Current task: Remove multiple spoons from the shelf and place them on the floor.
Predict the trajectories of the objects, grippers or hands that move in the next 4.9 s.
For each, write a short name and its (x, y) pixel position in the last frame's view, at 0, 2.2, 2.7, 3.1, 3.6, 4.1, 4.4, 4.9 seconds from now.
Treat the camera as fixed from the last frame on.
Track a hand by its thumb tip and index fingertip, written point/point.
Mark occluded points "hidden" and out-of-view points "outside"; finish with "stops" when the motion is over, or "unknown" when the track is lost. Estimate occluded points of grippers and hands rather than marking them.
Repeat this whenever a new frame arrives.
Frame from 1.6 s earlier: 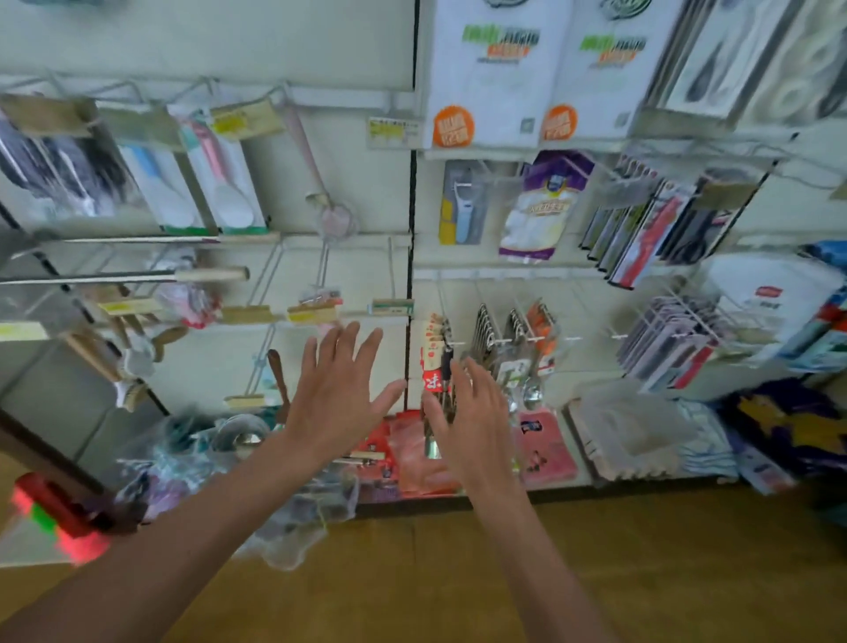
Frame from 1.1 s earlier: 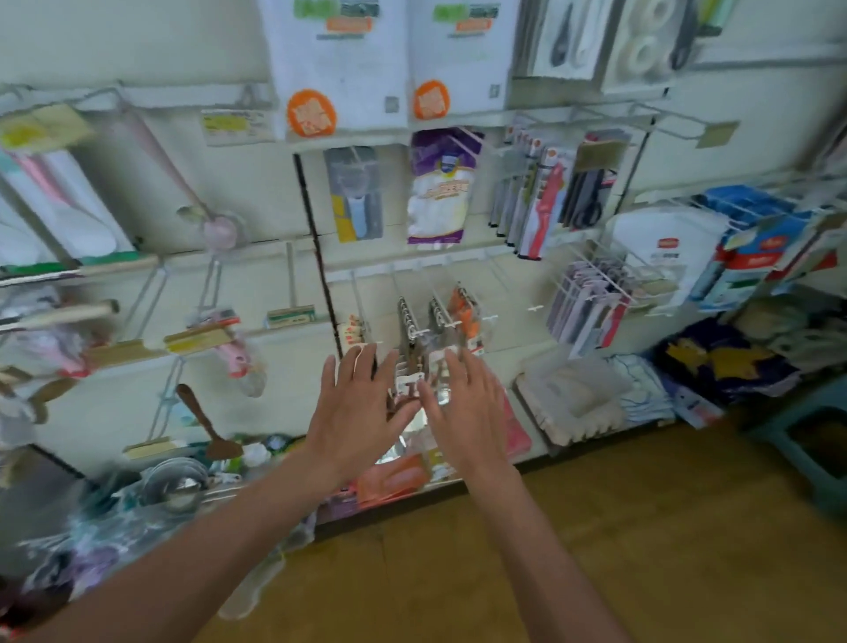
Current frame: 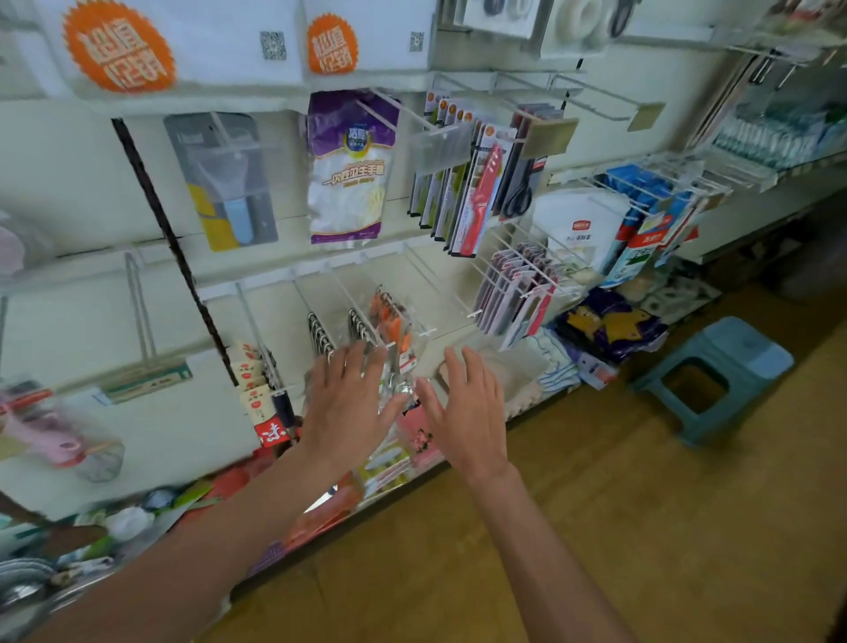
orange-handled steel ladle in plastic wrap: (398, 350) (412, 363) (422, 382) (399, 412) (230, 543) outside outside hidden
right hand: (422, 377)/(449, 353) (407, 343)/(409, 328) (415, 357)/(414, 339) (388, 387)/(386, 369) (186, 541)/(181, 512) outside unknown

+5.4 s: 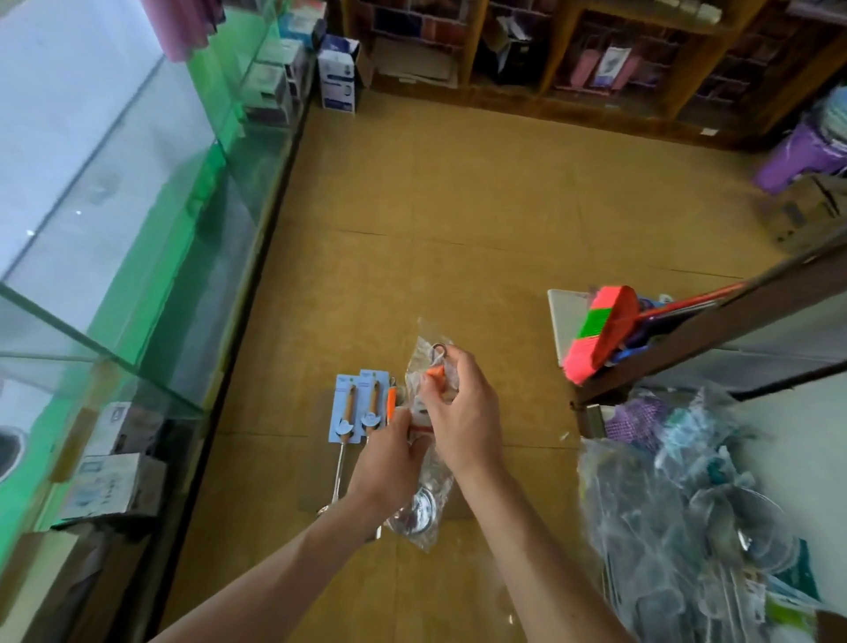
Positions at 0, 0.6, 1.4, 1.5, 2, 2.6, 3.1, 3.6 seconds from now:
orange-handled steel ladle in plastic wrap: (426, 440) (410, 456) (407, 451) (407, 451) (407, 451) (407, 451) hidden hidden
left hand: (418, 434)/(420, 441) (408, 441)/(406, 444) (401, 406)/(386, 388) (397, 400)/(378, 381) (474, 359)/(448, 318) outside unknown
right hand: (427, 372)/(442, 344) (411, 397)/(418, 380) (409, 398)/(428, 376) (413, 395)/(435, 372) (497, 364)/(534, 339) outside unknown

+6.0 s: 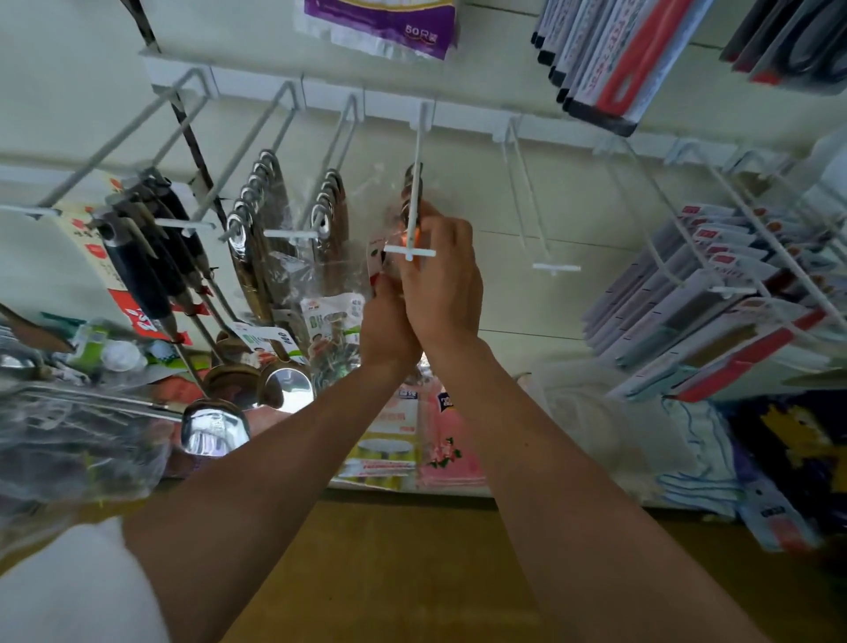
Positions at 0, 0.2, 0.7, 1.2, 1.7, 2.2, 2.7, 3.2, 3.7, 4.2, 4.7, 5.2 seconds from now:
orange-handled steel ladle in plastic wrap: (416, 289) (412, 294) (412, 321) (400, 338) (356, 385) outside hidden hidden hidden hidden hidden outside
right hand: (398, 245)/(417, 230) (398, 248)/(416, 234) (394, 263)/(418, 238) (390, 274)/(416, 255) (331, 328)/(359, 302) outside unknown

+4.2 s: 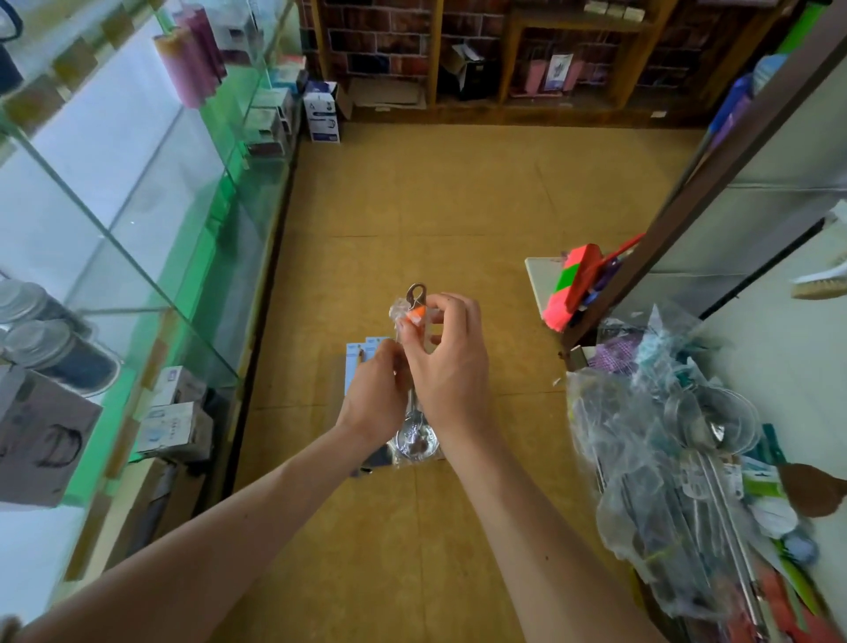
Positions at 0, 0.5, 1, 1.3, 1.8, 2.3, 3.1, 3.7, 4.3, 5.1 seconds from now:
orange-handled steel ladle in plastic wrap: (416, 374) (428, 311) (404, 315) (407, 351) (410, 381) (410, 377) (466, 307) hidden hidden hidden
left hand: (396, 369)/(409, 362) (413, 309)/(418, 306) (397, 315)/(399, 315) (404, 350)/(403, 347) (408, 378)/(405, 375) (406, 362)/(390, 356) (526, 252)/(515, 219) outside unknown
right hand: (407, 317)/(428, 302) (416, 266)/(432, 253) (398, 280)/(411, 273) (402, 316)/(412, 310) (404, 347)/(411, 346) (406, 345)/(417, 336) (591, 269)/(629, 265) outside unknown

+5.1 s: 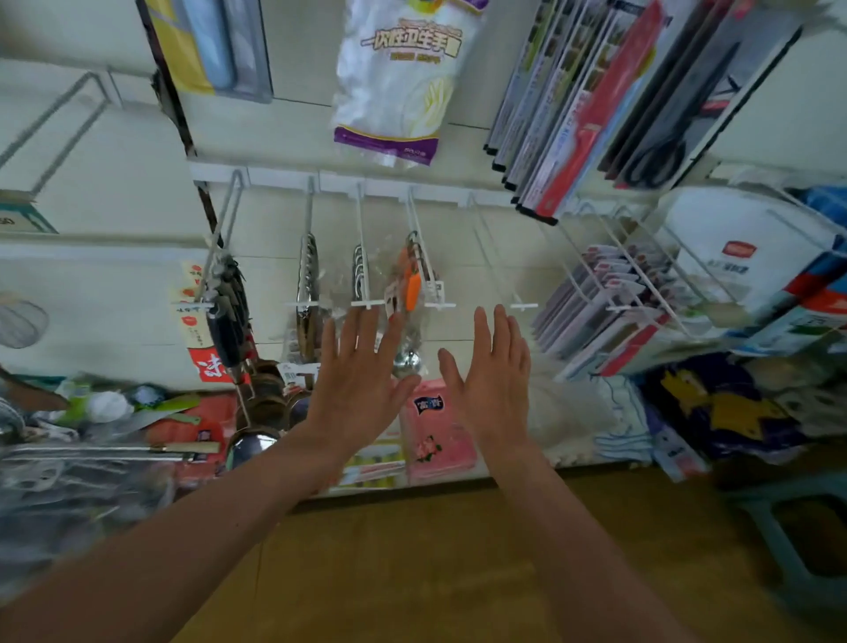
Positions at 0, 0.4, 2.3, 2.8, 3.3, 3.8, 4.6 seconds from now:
orange-handled steel ladle in plastic wrap: (412, 316) (412, 316) (418, 326) (424, 347) (422, 372) (311, 414) outside
left hand: (416, 373)/(392, 314) (418, 360)/(394, 314) (415, 336)/(416, 340) (411, 360)/(422, 376) (414, 381)/(425, 401) (311, 431)/(317, 455) outside
right hand: (446, 347)/(483, 312) (424, 331)/(453, 297) (408, 290)/(423, 262) (413, 312)/(426, 296) (412, 342)/(426, 327) (284, 385)/(301, 365) outside

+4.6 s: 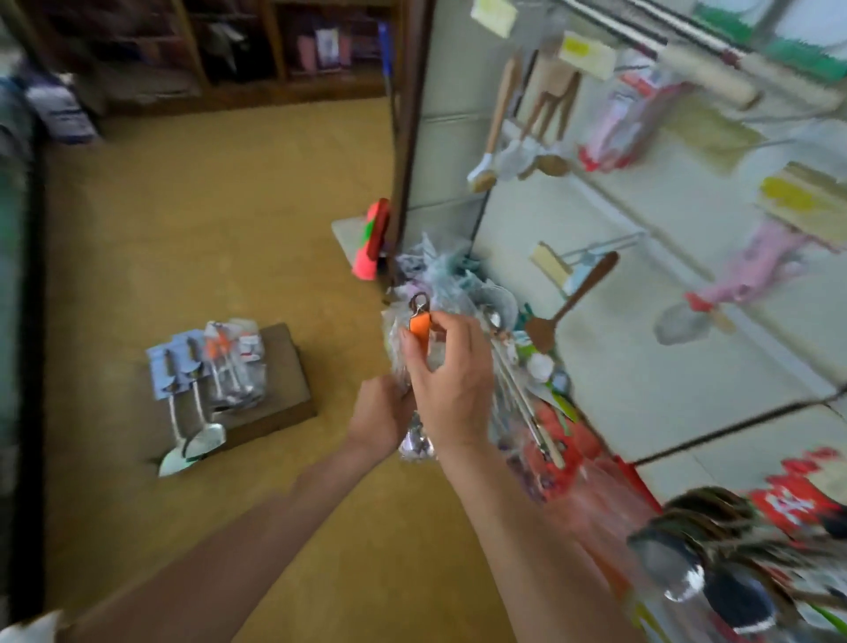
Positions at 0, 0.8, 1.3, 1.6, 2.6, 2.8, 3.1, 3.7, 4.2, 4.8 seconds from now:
orange-handled steel ladle in plastic wrap: (418, 377) (176, 293) (157, 254) (178, 253) (216, 354) (220, 365) (223, 366) (217, 360) (231, 357) (231, 357)
left hand: (402, 392)/(397, 411) (173, 313)/(162, 326) (157, 266)/(155, 269) (175, 263)/(182, 271) (210, 352)/(209, 352) (215, 361)/(213, 362) (223, 359)/(206, 361) (215, 351)/(196, 348) (222, 307)/(203, 299) (293, 182)/(285, 159)
right hand: (408, 330)/(433, 321) (125, 242)/(149, 225) (114, 205)/(131, 191) (142, 210)/(157, 199) (192, 316)/(202, 314) (196, 327)/(207, 326) (204, 336)/(213, 331) (204, 328)/(213, 322) (216, 272)/(230, 265) (329, 163)/(359, 161)

